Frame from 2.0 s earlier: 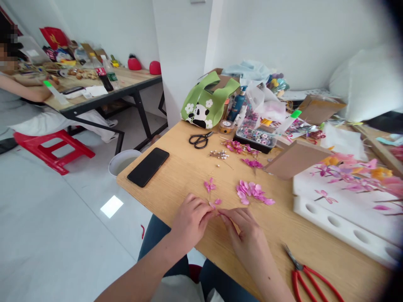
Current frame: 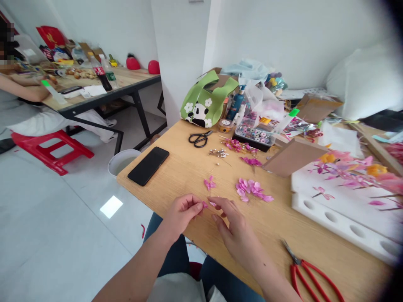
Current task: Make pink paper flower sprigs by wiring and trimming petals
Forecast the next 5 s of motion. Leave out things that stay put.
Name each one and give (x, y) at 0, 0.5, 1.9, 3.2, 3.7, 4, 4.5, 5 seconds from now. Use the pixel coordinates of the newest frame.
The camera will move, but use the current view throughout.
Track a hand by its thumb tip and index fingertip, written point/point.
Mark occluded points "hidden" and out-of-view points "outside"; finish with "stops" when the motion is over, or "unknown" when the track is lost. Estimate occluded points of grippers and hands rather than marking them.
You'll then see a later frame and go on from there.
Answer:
pink paper petal on wire: (204, 205) (196, 200) (210, 226) (233, 286) outside outside outside outside
left hand: (205, 203)/(204, 211) (197, 197)/(196, 205) (205, 230)/(207, 235) (226, 289)/outside outside outside (241, 293)/outside outside
right hand: (221, 217)/(208, 200) (216, 213)/(207, 217) (219, 225)/(214, 236) unknown

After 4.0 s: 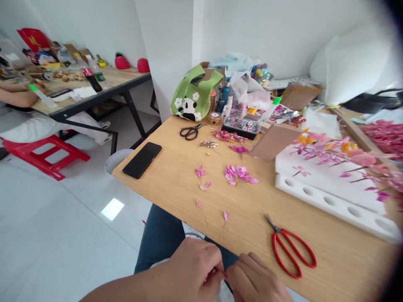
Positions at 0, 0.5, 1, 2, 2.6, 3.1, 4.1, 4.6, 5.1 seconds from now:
red-handled scissors: (285, 241) (285, 241) (285, 241) (285, 241) (283, 239) (303, 286) outside outside outside
pink paper petal on wire: (225, 275) (226, 276) (230, 280) (243, 287) (252, 283) (259, 282) (259, 285) (259, 285) (261, 288)
left hand: (214, 277)/(220, 282) (222, 252)/(226, 283) (237, 284)/(225, 283) (248, 291)/(242, 288) (256, 287)/(250, 285) (261, 283)/(255, 277) (270, 295)/(257, 286) (270, 297)/(257, 287) (269, 294)/(259, 287)

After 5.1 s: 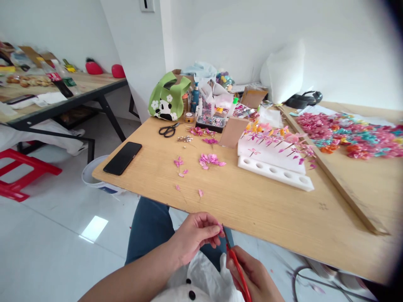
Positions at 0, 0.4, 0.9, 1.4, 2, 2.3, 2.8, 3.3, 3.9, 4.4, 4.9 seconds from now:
red-handled scissors: (234, 258) (251, 221) (250, 215) (250, 215) (250, 215) (250, 215) (250, 215) (249, 215) (225, 216) (219, 220) (220, 224)
pink paper petal on wire: (220, 227) (218, 224) (217, 227) (215, 223) (219, 219) (225, 218) (221, 216) (209, 202) (206, 197) (207, 200) (208, 204)
left hand: (224, 228)/(220, 229) (222, 226)/(220, 226) (221, 227)/(216, 220) (214, 225)/(217, 225) (214, 226)/(221, 220) (220, 226)/(221, 213) (220, 215)/(220, 216) (208, 200)/(206, 202) (207, 194)/(205, 197) (207, 198)/(207, 200) (209, 202)/(208, 204)
right hand: (226, 254)/(235, 275) (254, 225)/(254, 227) (219, 223)/(220, 237) (217, 222)/(215, 230) (223, 219)/(224, 234) (231, 222)/(228, 223) (235, 223)/(230, 222) (253, 215)/(252, 221) (218, 220)/(220, 209) (212, 222)/(219, 218) (214, 226)/(218, 222)

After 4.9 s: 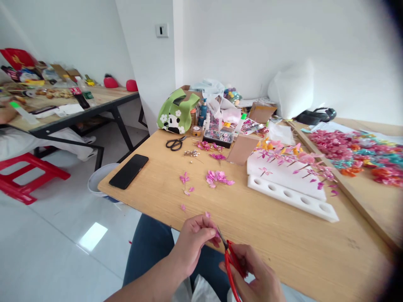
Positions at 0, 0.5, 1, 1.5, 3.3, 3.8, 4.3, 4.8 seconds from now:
red-handled scissors: (230, 258) (230, 262) (231, 267) (247, 244) (161, 158) stops
black scissors: (176, 143) (176, 143) (176, 143) (176, 143) hidden (179, 141) (180, 139) (198, 155)
pink paper petal on wire: (217, 234) (217, 238) (217, 241) (206, 222) hidden (155, 204) (151, 207) (156, 197)
left hand: (217, 232)/(217, 235) (219, 234)/(217, 237) (218, 237)/(216, 238) (206, 221)/(204, 224) unknown
right hand: (223, 261)/(227, 256) (224, 264)/(227, 261) (225, 267)/(228, 269) (240, 242)/(241, 239) unknown

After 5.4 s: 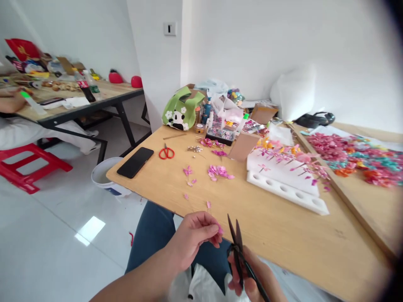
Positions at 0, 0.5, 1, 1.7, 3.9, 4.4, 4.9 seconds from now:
black scissors: (240, 255) (253, 280) (245, 268) (252, 274) hidden hidden (277, 281)
pink paper petal on wire: (220, 231) (233, 245) (226, 239) (230, 242) (232, 248) stops
left hand: (222, 225)/(219, 230) (237, 242)/(231, 245) (232, 241)/(226, 243) (236, 247)/(230, 247) (240, 253)/(232, 251) (239, 252)/(231, 250) (235, 244)/(230, 245)
right hand: (247, 279)/(230, 267) (249, 301)/(234, 289) (229, 290)/(239, 284) (235, 291)/(243, 277) unknown

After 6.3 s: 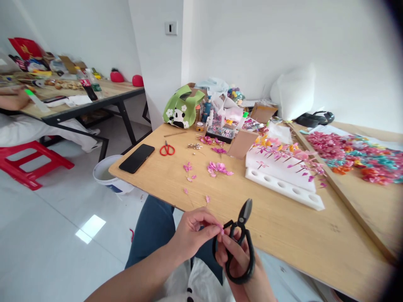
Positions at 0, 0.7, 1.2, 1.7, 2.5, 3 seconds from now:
black scissors: (238, 239) (241, 238) (230, 246) (220, 253) stops
pink paper petal on wire: (222, 231) (221, 230) (217, 224) (215, 222) stops
left hand: (222, 228)/(224, 231) (220, 230)/(221, 234) (218, 221)/(217, 227) (216, 220)/(213, 228) stops

